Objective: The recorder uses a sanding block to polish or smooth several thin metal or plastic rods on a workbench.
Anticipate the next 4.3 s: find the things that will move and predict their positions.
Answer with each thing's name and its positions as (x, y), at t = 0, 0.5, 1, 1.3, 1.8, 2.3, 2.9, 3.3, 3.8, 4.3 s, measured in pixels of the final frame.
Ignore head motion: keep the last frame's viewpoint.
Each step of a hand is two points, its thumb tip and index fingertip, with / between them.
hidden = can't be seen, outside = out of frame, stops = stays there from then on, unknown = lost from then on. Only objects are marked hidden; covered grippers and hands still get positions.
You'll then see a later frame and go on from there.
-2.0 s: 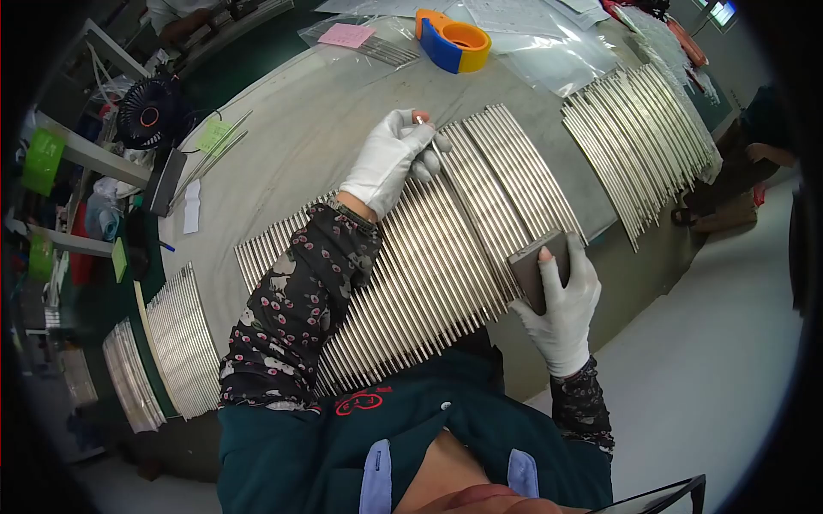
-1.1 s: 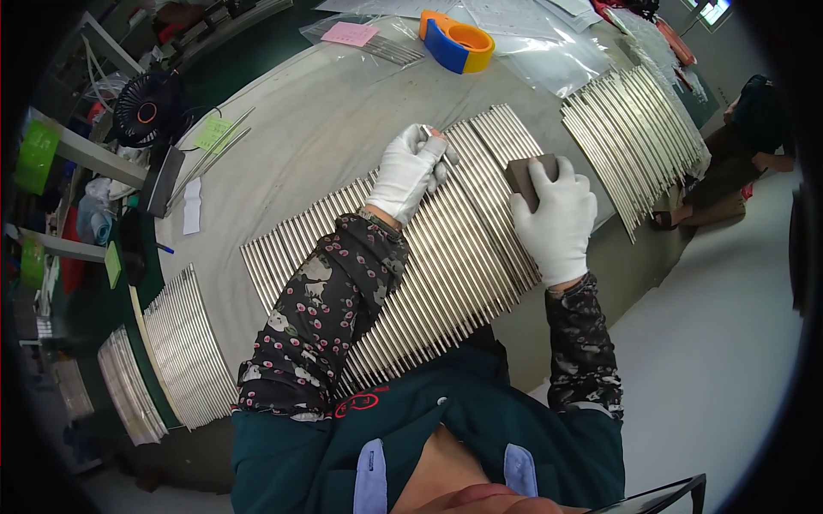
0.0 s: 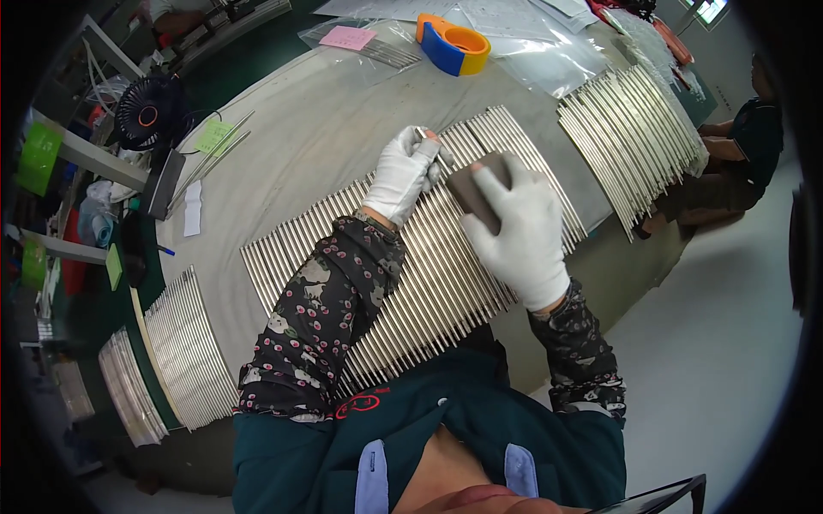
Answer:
dark brown sanding block: (481, 191) (481, 198) (471, 199) (486, 185) (494, 200) (495, 207) (532, 203) (510, 205) (498, 190) (512, 192)
right hand: (474, 211)/(481, 168) (475, 222)/(474, 180) (477, 212)/(482, 169) (481, 210)/(485, 168) (488, 229)/(490, 185) (485, 234)/(490, 189) (513, 217)/(532, 177) (499, 228)/(504, 185) (489, 217)/(494, 174) (501, 212)/(509, 171)

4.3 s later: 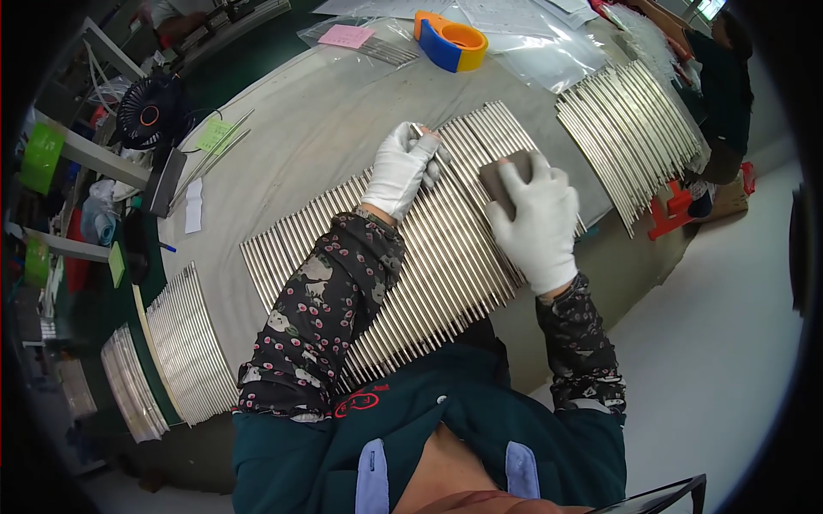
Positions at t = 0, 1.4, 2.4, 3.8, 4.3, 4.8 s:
dark brown sanding block: (509, 185) (590, 228) hidden (579, 196) (612, 177) (592, 149)
bunch of thin metal rods: (502, 197) (502, 197) (502, 197) (504, 184) (516, 179) (514, 183)
left hand: (436, 133)/(435, 137) (489, 328)/(516, 281) (487, 333)/(516, 289) (489, 256)/(508, 205) (542, 213)/(554, 174) (533, 222)/(546, 179)
right hand: (499, 205)/(506, 164) (574, 247)/(596, 202) unknown

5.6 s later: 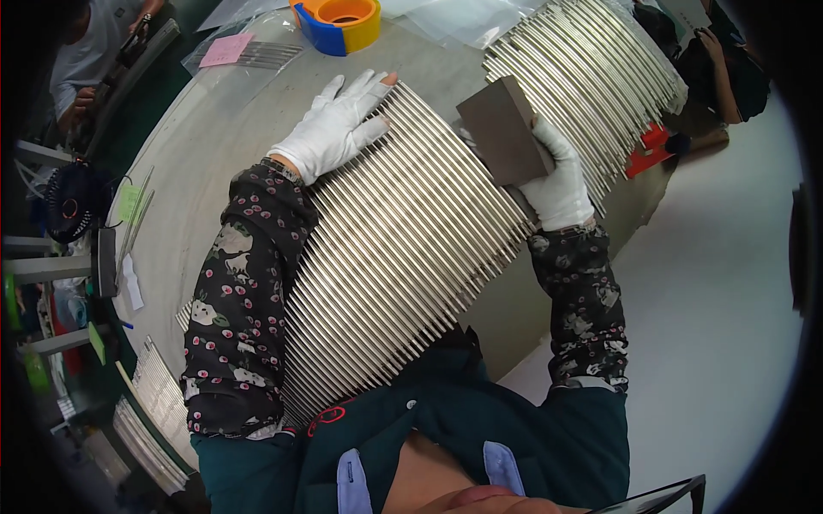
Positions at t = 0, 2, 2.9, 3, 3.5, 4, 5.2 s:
dark brown sanding block: (505, 131) (503, 187) (488, 189) (495, 186) (475, 199) (472, 214) (173, 328)
bunch of thin metal rods: (337, 293) (337, 293) (261, 355) (260, 357) (262, 357) (256, 358) (255, 354)
left hand: (384, 128)/(386, 81) (378, 456)/(396, 437) (287, 460)/(286, 427) (288, 460)/(287, 427) (288, 460)/(285, 426) (274, 447)/(259, 412) (262, 429)/(246, 381)
right hand: (509, 148)/(505, 122) (551, 184)/(485, 154) (533, 194)/(486, 160) (536, 189)/(497, 158) (519, 198)/(470, 164) (491, 213)/(465, 171) (181, 343)/(162, 307)

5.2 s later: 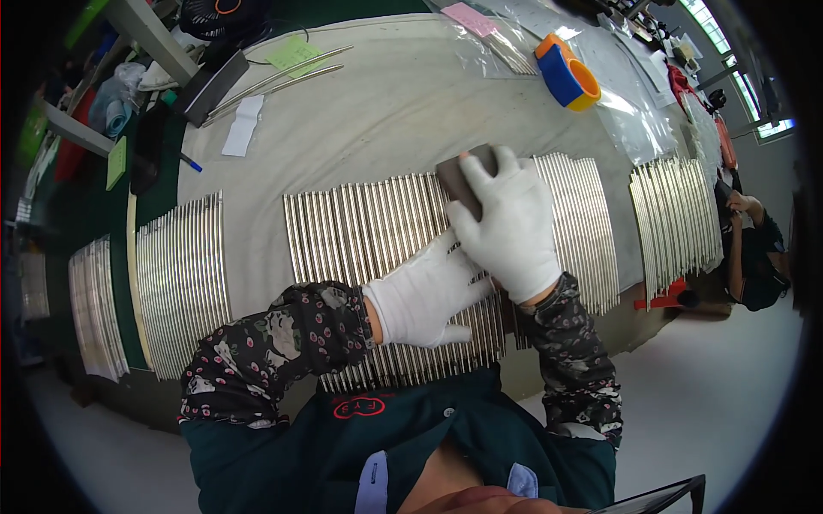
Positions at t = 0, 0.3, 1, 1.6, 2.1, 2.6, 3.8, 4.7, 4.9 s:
dark brown sanding block: (468, 181) (461, 186) (554, 187) (498, 208) (538, 253) (490, 344) (511, 263) (548, 246) (573, 269)
bunch of thin metal rods: (390, 270) (387, 271) (396, 271) (394, 280) (399, 290) stops
left hand: (465, 339)/(496, 277) (461, 339)/(488, 280) (470, 343)/(501, 281) (466, 363)/(509, 309) (455, 265)/(469, 226) (425, 194)/(419, 181) (534, 225)/(529, 218) (485, 211)/(482, 200) (463, 198)/(456, 181)
right hand: (463, 200)/(471, 154) (462, 201)/(470, 159) (547, 205)/(563, 170) (498, 245)/(510, 210) (524, 294)/(553, 241) (472, 398)/(491, 350) (528, 335)/(581, 274) (562, 294)/(598, 247) (579, 311)/(612, 271)

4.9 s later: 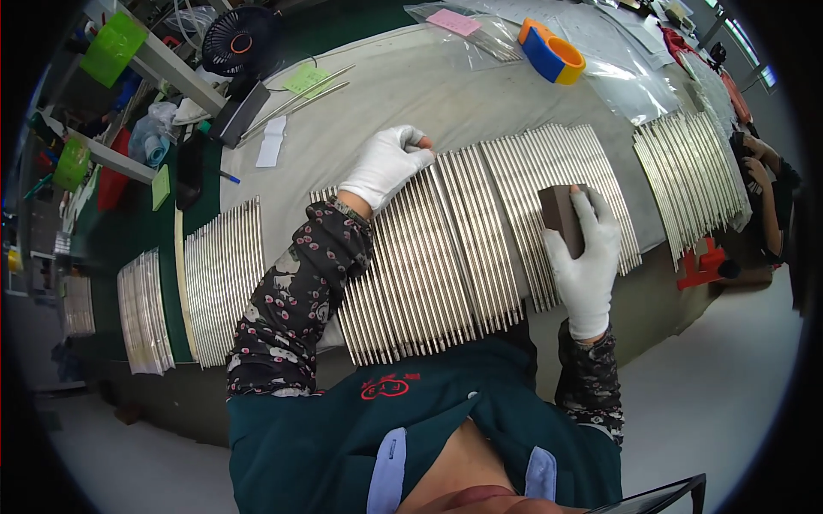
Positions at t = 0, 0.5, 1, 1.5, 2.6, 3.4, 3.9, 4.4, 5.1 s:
dark brown sanding block: (564, 220) (612, 267) (604, 254) (610, 269) (501, 89) (534, 99) stops
bunch of thin metal rods: (420, 260) (414, 247) (418, 249) (407, 263) (399, 265) (431, 287) (437, 282) (430, 281) (428, 145)
left hand: (433, 157)/(430, 148) (464, 291)/(490, 236) (485, 342)/(517, 295) (476, 360)/(512, 313) (369, 229)/(356, 186) (392, 260)/(372, 224) (370, 367)/(393, 296) (420, 356)/(476, 357) (447, 213)/(445, 89)
right hand: (552, 238)/(575, 194) (580, 269)/(607, 224) (571, 264)/(593, 214) (569, 294)/(597, 245) (434, 161)/(444, 105) (406, 267)/(412, 210) (567, 297)/(558, 302) (465, 389)/(437, 369) (547, 112)/(474, 222)

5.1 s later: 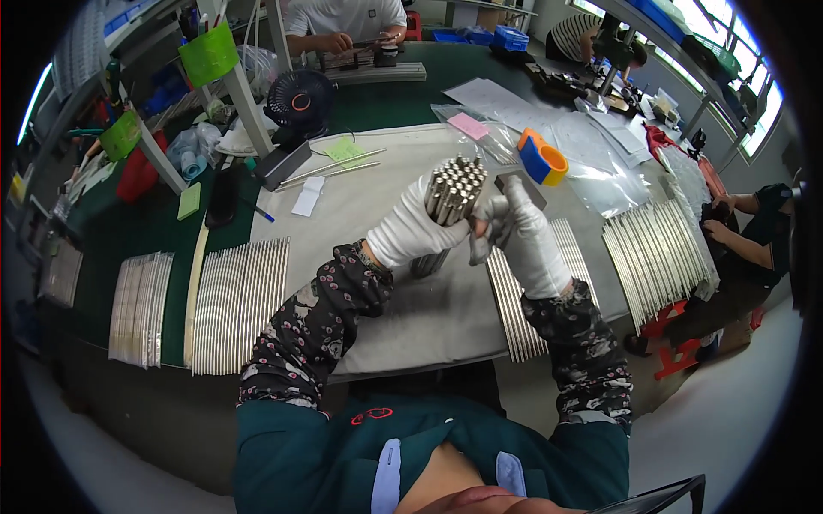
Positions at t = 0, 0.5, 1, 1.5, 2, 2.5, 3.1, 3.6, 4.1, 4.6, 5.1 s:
bunch of thin metal rods: (445, 212) (420, 234) (426, 307) (404, 312) (401, 308) (412, 306) (417, 311) stops
bunch of thin metal rods: (534, 293) (534, 293) (534, 293) (534, 293) (534, 293) (534, 293) (542, 273) (526, 276) (527, 283) (592, 238) (515, 218)
left hand: (469, 232)/(473, 173) (431, 202)/(429, 193) (431, 277)/(425, 246) (384, 335)/(392, 293) (446, 334)/(469, 297) (485, 324)/(498, 292) (514, 296)/(544, 269) (524, 299)/(576, 274) (538, 301)/(572, 293) (590, 244)/(602, 207) (532, 176)/(532, 169)
right hand: (517, 183)/(483, 234) (408, 292)/(411, 268) (407, 342)/(411, 332) (448, 295)/(474, 298) (484, 323)/(496, 314) (620, 346)/(618, 330) (582, 247)/(593, 257) (559, 283)/(565, 293) (571, 302)/(538, 311) (618, 235)/(587, 232) (514, 264)/(518, 236)

